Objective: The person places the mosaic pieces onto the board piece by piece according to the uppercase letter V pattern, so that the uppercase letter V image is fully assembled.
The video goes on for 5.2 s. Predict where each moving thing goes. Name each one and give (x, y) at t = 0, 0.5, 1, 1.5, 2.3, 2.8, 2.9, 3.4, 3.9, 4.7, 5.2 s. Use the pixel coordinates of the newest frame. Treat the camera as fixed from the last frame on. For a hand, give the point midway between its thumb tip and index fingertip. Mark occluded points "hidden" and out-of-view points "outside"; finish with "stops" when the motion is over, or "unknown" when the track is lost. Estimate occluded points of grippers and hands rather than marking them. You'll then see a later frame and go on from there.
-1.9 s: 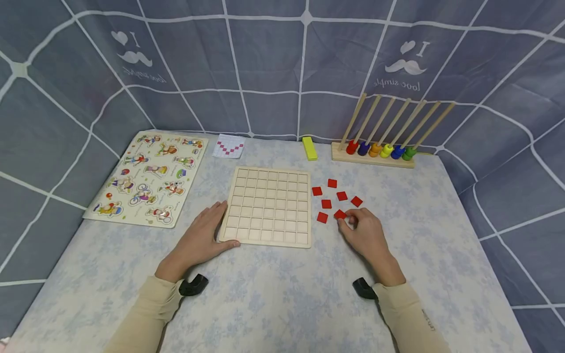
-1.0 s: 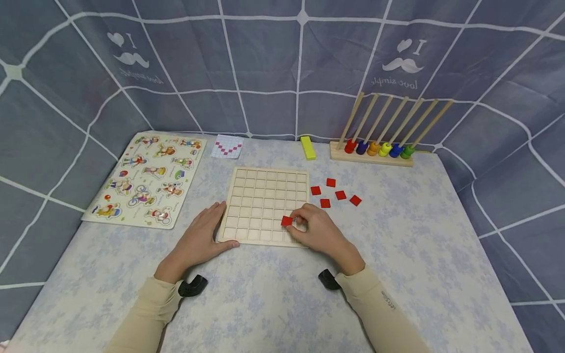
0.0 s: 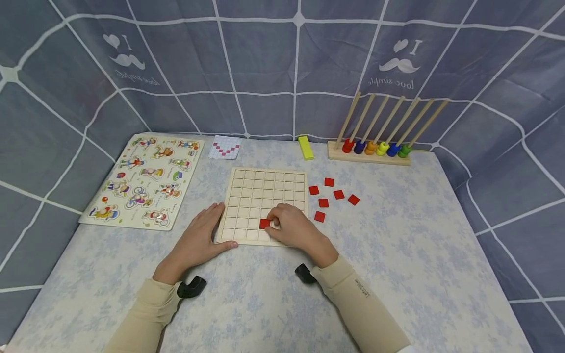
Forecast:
red square mosaic tile: (320, 217) (320, 217) (320, 217) (320, 217) (319, 216) (317, 215) (315, 215) (297, 216) (268, 212) (254, 212) (254, 212)
right hand: (266, 227) (267, 223) (321, 213) (319, 219) (319, 218) (318, 218) (316, 218) (296, 218) (266, 214) (253, 213) (253, 213)

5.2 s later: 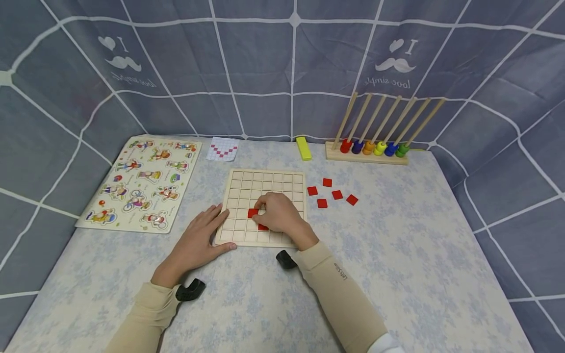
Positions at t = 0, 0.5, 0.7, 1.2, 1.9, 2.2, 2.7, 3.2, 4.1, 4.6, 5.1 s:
red square mosaic tile: (352, 200) (352, 200) (352, 200) (352, 200) (352, 200) (352, 200) (351, 200) (351, 200) (313, 194) (267, 196) (245, 201)
right hand: (251, 214) (251, 214) (250, 213) (308, 197) (352, 203) (352, 203) (352, 203) (351, 203) (312, 197) (267, 199) (243, 201)

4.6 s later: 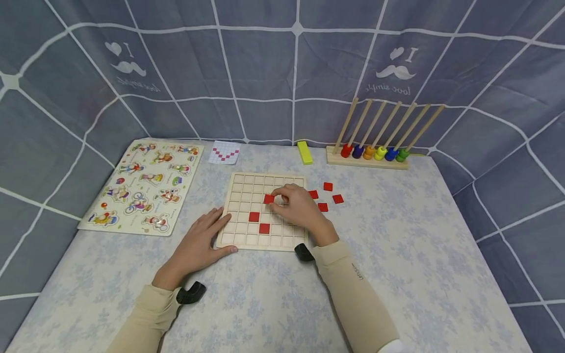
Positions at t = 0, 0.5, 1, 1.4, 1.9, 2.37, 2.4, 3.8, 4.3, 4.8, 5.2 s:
red square mosaic tile: (268, 199) (246, 204) stops
red square mosaic tile: (323, 207) (323, 207) (323, 207) (323, 207) (323, 207) (323, 207) (323, 207) (323, 207) (323, 208) (325, 205) (310, 198)
right hand: (268, 202) (244, 204) (243, 206) (243, 206) (241, 206) (272, 201) (277, 201) (322, 209) (323, 211) (323, 208) (309, 200)

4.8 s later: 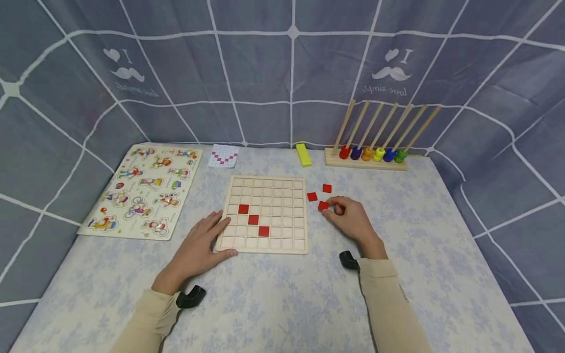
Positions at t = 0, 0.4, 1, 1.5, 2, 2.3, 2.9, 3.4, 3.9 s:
red square mosaic tile: (323, 206) (308, 199) (257, 191) (239, 196) (235, 199) stops
right hand: (322, 209) (307, 202) (255, 193) (235, 196) (232, 198) (232, 197) (232, 197) (266, 188) (338, 198)

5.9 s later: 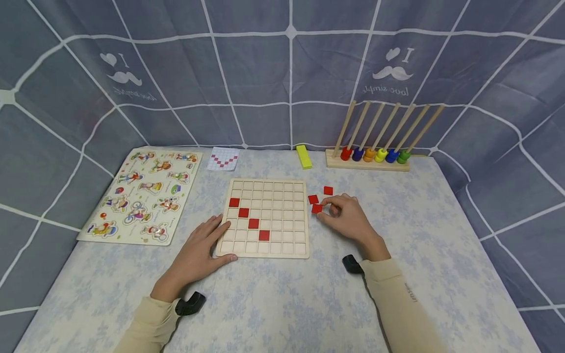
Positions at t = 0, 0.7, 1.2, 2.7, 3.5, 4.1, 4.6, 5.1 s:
red square mosaic tile: (317, 208) (281, 223) (276, 224) stops
red square mosaic tile: (313, 199) (313, 199) (313, 199) (313, 199) (313, 200) (313, 200) (308, 200) (301, 204)
right hand: (317, 212) (281, 224) (275, 226) (310, 197) (312, 200) (312, 202) (307, 202) (299, 206)

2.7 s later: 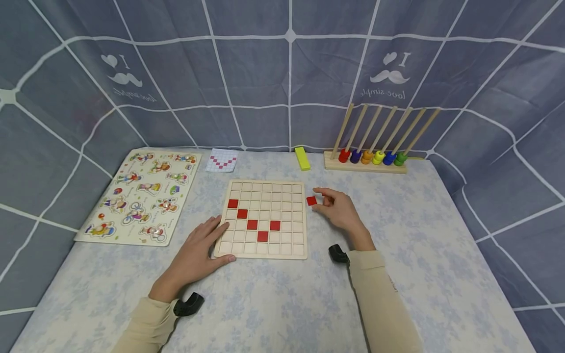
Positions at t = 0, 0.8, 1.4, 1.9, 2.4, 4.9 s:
red square mosaic tile: (312, 201) (311, 201) (312, 201) (307, 201) (299, 205) (286, 215)
right hand: (309, 198) (310, 201) (311, 203) (305, 203) (298, 207) (291, 210)

